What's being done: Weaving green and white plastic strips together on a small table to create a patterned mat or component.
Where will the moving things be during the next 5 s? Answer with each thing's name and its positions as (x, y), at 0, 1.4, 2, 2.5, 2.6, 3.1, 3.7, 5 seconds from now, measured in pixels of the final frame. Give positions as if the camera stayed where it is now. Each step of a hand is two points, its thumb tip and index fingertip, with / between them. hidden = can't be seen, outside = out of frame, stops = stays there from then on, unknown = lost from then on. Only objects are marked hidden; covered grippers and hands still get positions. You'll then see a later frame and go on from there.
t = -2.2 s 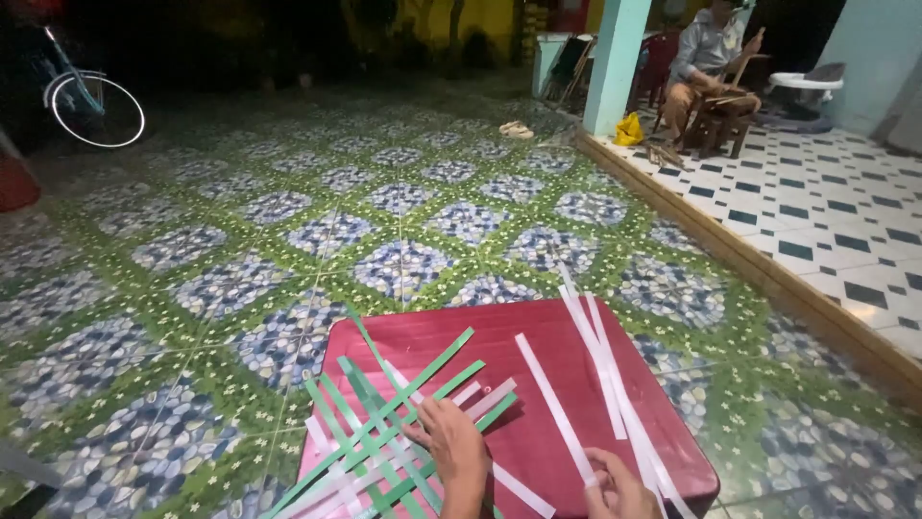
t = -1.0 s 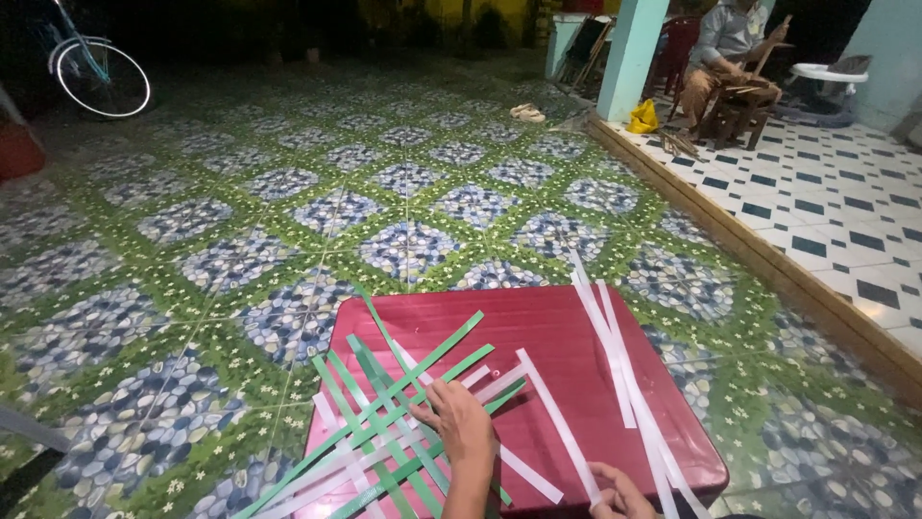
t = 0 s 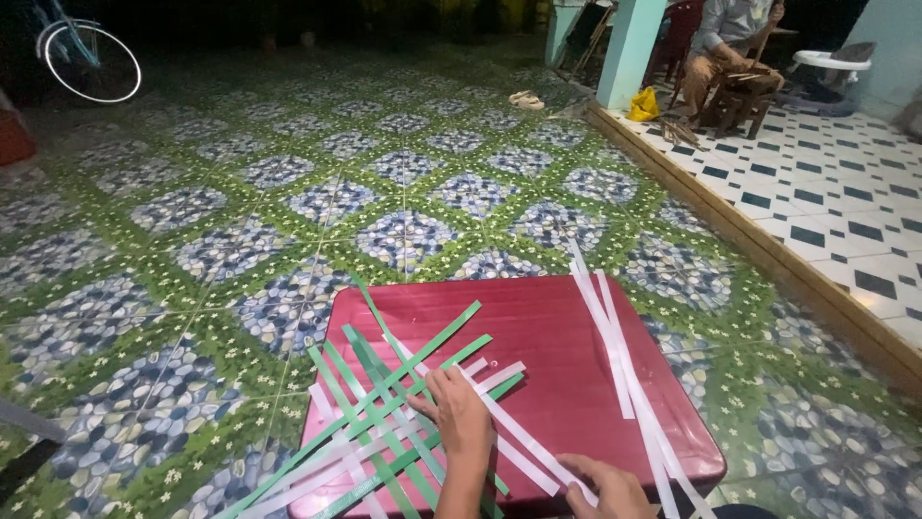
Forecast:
white plastic strip: (524, 437) (531, 439) (527, 440) (520, 443) (517, 448) (511, 434) (496, 424) (509, 422)
left hand: (450, 401)/(462, 382) (441, 374)/(446, 379) (445, 390)/(449, 371) (457, 388)/(468, 374) (461, 384)/(468, 377) (462, 392)/(468, 396) (457, 401)/(463, 400) (444, 392)/(441, 386)
right hand: (576, 487)/(561, 458) (599, 503)/(582, 476) (587, 507)/(575, 472) (562, 493)/(552, 460) (553, 439)/(539, 416) (493, 373)/(485, 365) (479, 348)/(470, 345) (462, 377)/(460, 368)

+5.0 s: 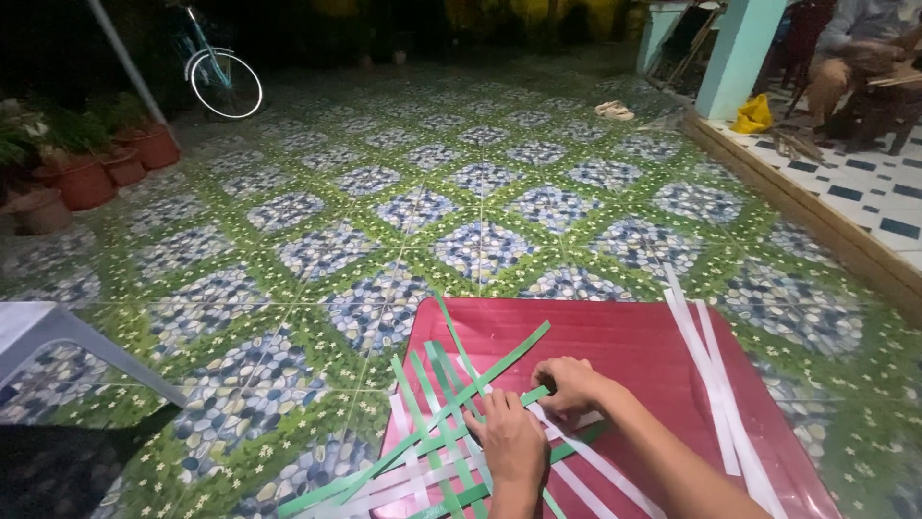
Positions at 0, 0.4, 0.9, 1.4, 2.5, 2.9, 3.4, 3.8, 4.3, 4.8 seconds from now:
white plastic strip: (588, 454) (573, 440) (562, 431) (561, 431) (561, 424) (558, 427) (560, 426) (558, 440) (548, 434) (541, 425)
left hand: (520, 412)/(517, 405) (523, 415)/(516, 402) (520, 418)/(520, 396) (525, 421)/(525, 406) (525, 419)/(509, 390) (528, 420)/(506, 392) (522, 415)/(488, 383) (520, 415)/(503, 397) stops
right hand: (539, 399)/(537, 389) (525, 391)/(527, 399) (523, 396)/(520, 385) (523, 395)/(532, 396) (515, 383)/(507, 356) (516, 373)/(506, 367) (519, 377)/(507, 374) (509, 372)/(504, 376) (490, 358)/(485, 363) (507, 371)/(499, 362)

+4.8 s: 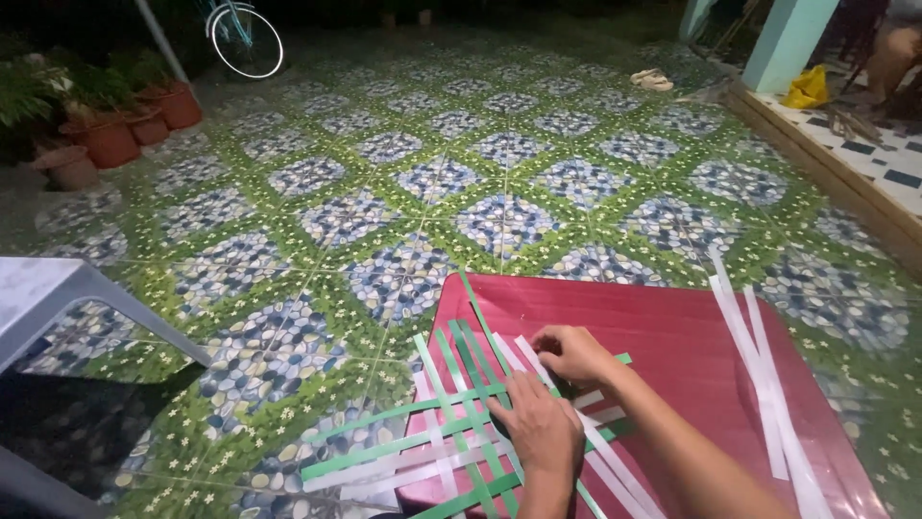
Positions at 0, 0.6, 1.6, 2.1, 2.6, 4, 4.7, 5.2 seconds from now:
white plastic strip: (575, 414) (578, 414) (577, 416) (572, 409) (571, 410) (553, 402) (558, 396) (559, 396)
left hand: (557, 403)/(534, 378) (553, 399)/(541, 383) (543, 400)/(526, 371) (533, 406)/(508, 376) (520, 413)/(514, 385) (519, 412)/(510, 391) stops
right hand: (542, 356)/(533, 346) (579, 417)/(574, 408) (593, 442)/(589, 423) (590, 434)/(584, 417) (585, 434)/(579, 422) (534, 363)/(526, 359) (561, 386)/(562, 377) (572, 395)/(574, 385)

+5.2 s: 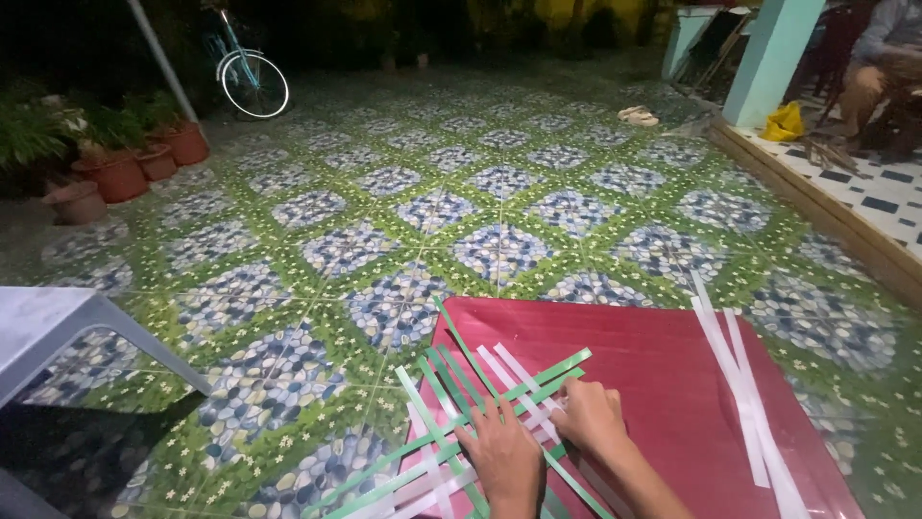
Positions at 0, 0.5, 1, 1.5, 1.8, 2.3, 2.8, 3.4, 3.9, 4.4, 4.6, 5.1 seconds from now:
right hand: (563, 408)/(565, 399) (549, 406)/(554, 409) (557, 416)/(549, 408) (579, 467)/(582, 455) (570, 462)/(575, 456) (553, 436)/(550, 434) (557, 440)/(556, 447) (552, 420)/(541, 426) (544, 419)/(533, 420) (552, 414)/(558, 404) (546, 419)/(557, 427) (552, 423)/(550, 425)

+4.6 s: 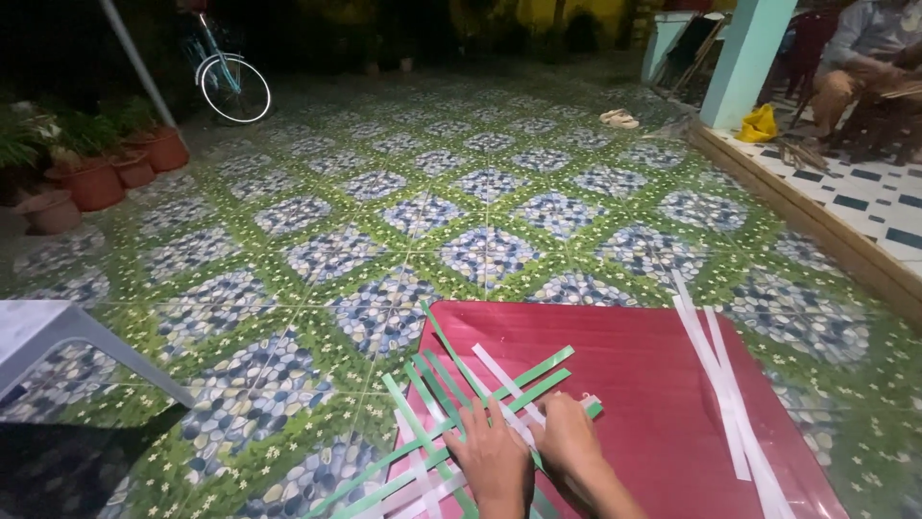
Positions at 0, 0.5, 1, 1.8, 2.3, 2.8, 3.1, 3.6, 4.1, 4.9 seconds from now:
white plastic strip: (534, 412) (526, 417) (529, 418) (529, 418) (530, 418) (528, 412) (532, 416) (554, 441) (562, 438) (553, 419)
right hand: (531, 421)/(542, 429) (538, 425)/(535, 427) (524, 430)/(528, 430) (521, 430)/(531, 442) (523, 420)/(533, 421) (505, 394)/(519, 395) (529, 398)/(524, 398) (601, 478)/(598, 470) (617, 501)/(614, 505) (629, 491)/(620, 474)

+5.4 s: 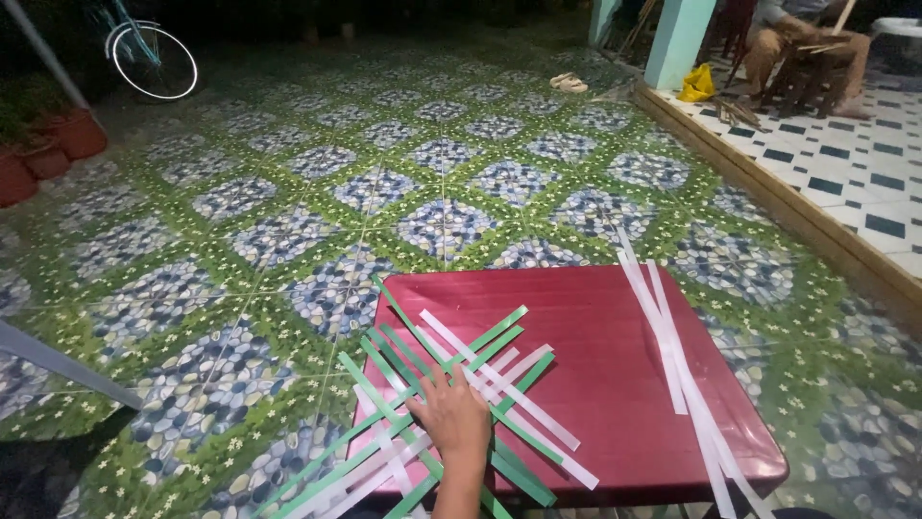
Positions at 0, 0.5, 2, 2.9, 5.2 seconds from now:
left hand: (468, 389)/(454, 366) (468, 385)/(455, 361) (447, 365)/(436, 341) (411, 408)/(395, 385) (403, 412)/(376, 386)

